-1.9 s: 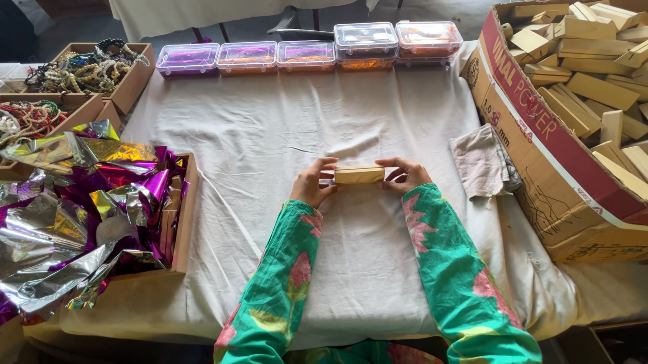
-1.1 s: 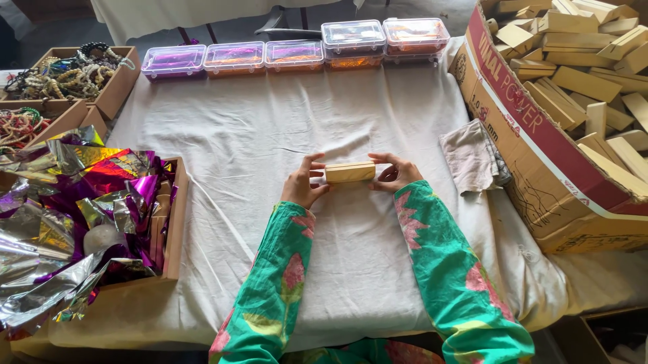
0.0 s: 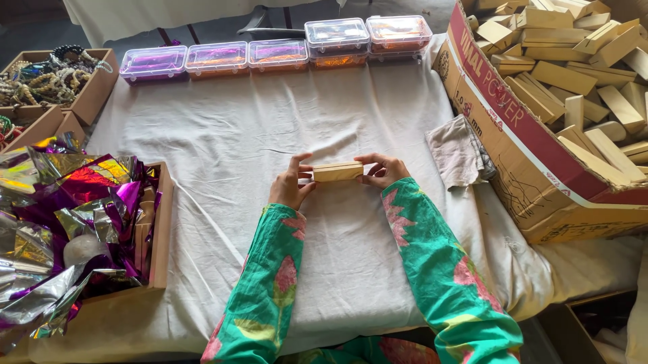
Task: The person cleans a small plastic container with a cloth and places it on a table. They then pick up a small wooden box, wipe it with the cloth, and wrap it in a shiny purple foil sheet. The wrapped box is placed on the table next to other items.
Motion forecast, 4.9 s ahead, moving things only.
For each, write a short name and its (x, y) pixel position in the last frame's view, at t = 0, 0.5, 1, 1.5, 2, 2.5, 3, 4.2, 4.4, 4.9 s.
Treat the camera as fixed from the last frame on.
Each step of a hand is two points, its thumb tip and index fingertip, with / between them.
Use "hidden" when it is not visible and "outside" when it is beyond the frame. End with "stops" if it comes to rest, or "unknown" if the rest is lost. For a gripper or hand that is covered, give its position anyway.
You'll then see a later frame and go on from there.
purple and silver foil sheet: hidden hidden hidden hidden hidden hidden hidden (104, 191) (101, 179) (112, 180)
left hand: (317, 186)/(309, 155) (317, 160)/(301, 142) (309, 160)/(301, 152) (341, 312)/(305, 258) (131, 231)/(126, 226) (75, 200)/(61, 191) (86, 212)/(76, 209) (137, 249)/(88, 212) (143, 242)/(92, 209) (118, 235)/(37, 202)
right hand: (359, 180)/(356, 158) (382, 139)/(393, 119) (323, 201)/(323, 197) (327, 192)/(325, 193) (327, 193)/(327, 189) (320, 199)/(319, 194) (319, 205)/(317, 201) (113, 175)/(116, 169) (111, 186)/(126, 175) (116, 165)/(128, 158)

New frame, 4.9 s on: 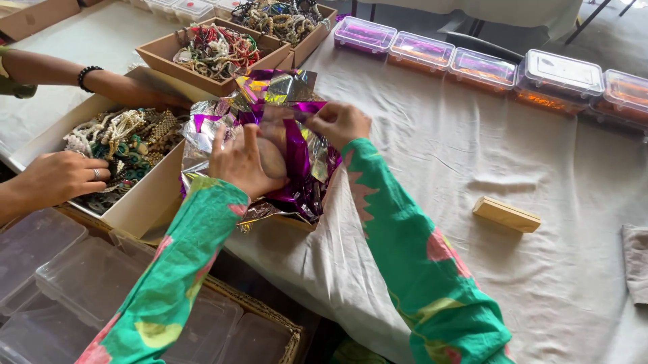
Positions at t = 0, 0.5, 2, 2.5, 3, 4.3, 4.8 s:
purple and silver foil sheet: (299, 131) (337, 101) (538, 189) (524, 181) (505, 183) (509, 184) (533, 182)
left hand: (288, 180)/(254, 129) (292, 178)/(256, 134) (527, 222)/(532, 216) (547, 252)/(545, 200) (518, 218)/(512, 180) (436, 154)/(462, 168) (487, 197)/(478, 184)
right hand: (309, 121)/(318, 119) (382, 101)/(382, 100) (592, 197)/(593, 201) (565, 204)/(565, 205) (524, 210)/(539, 198) (548, 218)/(543, 197) (544, 220)/(594, 188)

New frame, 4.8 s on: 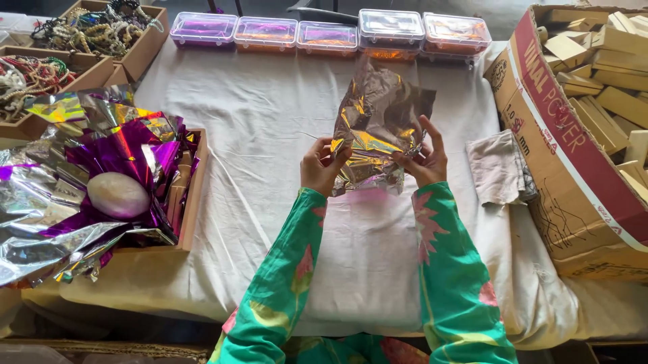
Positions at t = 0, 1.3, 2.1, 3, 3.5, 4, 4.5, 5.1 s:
small wooden box: hidden hidden (378, 168) (365, 154) (373, 162) (381, 160) (380, 170) (380, 171)
purple and silver foil sheet: (380, 126) (370, 124) (352, 129) (368, 135) (395, 135) (380, 135) (384, 136) (372, 140)
left hand: (350, 150)/(342, 142) (370, 179)/(387, 151) (362, 164)/(367, 146) (397, 225)/(396, 186) (346, 159)/(345, 139) (360, 171)/(348, 157) (354, 163)/(356, 150) (360, 185)/(358, 150)
right hand: (396, 155)/(423, 118) (398, 163)/(404, 129) (384, 175)/(389, 155) (376, 164)/(381, 143) (382, 171)/(385, 150) (390, 169)/(395, 149) (389, 180)/(388, 159) (389, 179)/(388, 158)

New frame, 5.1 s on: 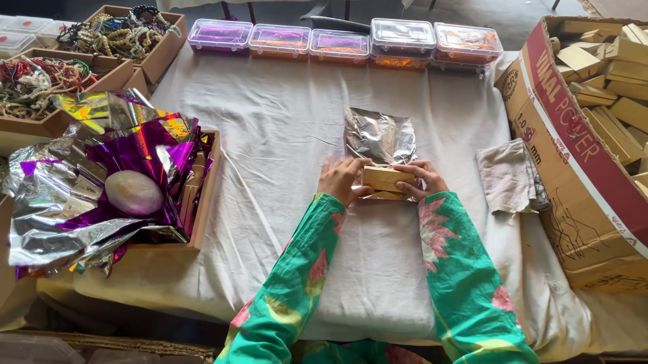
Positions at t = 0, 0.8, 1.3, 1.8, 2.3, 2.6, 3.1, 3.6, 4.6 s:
left hand: (368, 192)/(367, 157) (369, 190)/(366, 161) (365, 189)/(367, 165) (391, 201)/(383, 166) (376, 188)/(374, 181) (372, 182)/(368, 178) (374, 177)/(369, 161) (380, 197)/(380, 173) (373, 190)/(379, 170)
right hand: (397, 187)/(396, 166) (395, 191)/(397, 162) (392, 190)/(396, 161) (394, 188)/(398, 159) (391, 196)/(397, 160) (393, 190)/(396, 168) (395, 184)/(395, 174) (395, 181)/(396, 174) (413, 168)/(420, 159)

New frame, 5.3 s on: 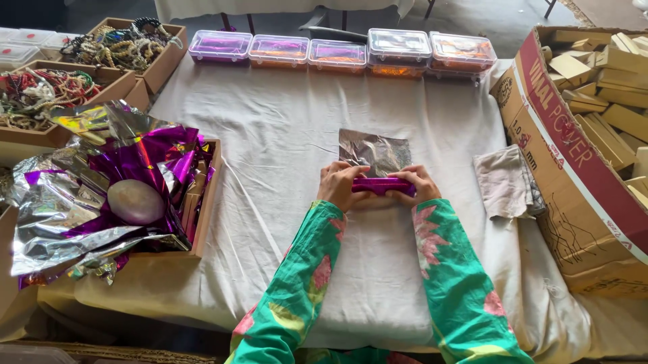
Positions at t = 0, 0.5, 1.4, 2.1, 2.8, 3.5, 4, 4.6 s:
purple and silver foil sheet: (377, 164) (379, 166) (377, 174) (376, 177) (380, 175) (385, 177) (391, 190) (381, 184)
left hand: (373, 196)/(368, 168) (367, 193)/(362, 175) (376, 202)/(374, 177) (353, 166)/(317, 146) (365, 172)/(353, 166) (367, 181)/(362, 173) (377, 202)/(375, 176) (371, 186)/(363, 179)
right hand: (388, 193)/(392, 172) (391, 195)/(399, 171) (385, 203)/(386, 174) (386, 205)/(389, 177) (386, 204)/(390, 176) (407, 182)/(429, 147) (409, 188)/(403, 182) (398, 190)/(397, 178)

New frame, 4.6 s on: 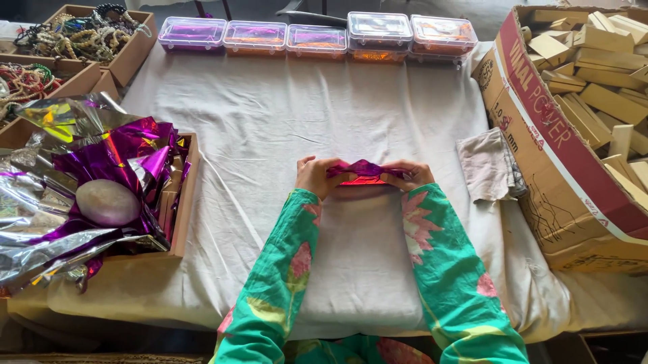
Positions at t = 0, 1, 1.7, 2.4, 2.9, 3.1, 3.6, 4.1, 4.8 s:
purple and silver foil sheet: (366, 173) (369, 180) (369, 175) (378, 164) (352, 138) (307, 136) (269, 139) (262, 138) (267, 146)
left hand: (355, 175)/(347, 168) (360, 176)/(357, 171) (353, 185)/(358, 162) (358, 179)/(359, 154) (346, 160)/(336, 140) (306, 153)/(291, 141) (266, 150)/(248, 149) (256, 142)/(247, 137) (375, 167)/(363, 140)
right hand: (382, 178)/(381, 165) (385, 170)/(383, 167) (380, 171)/(380, 163) (421, 144)/(420, 146) (439, 146)/(441, 141) (433, 148)/(436, 142) (430, 150)/(430, 147) (430, 152)/(429, 148) (472, 173)/(473, 155)

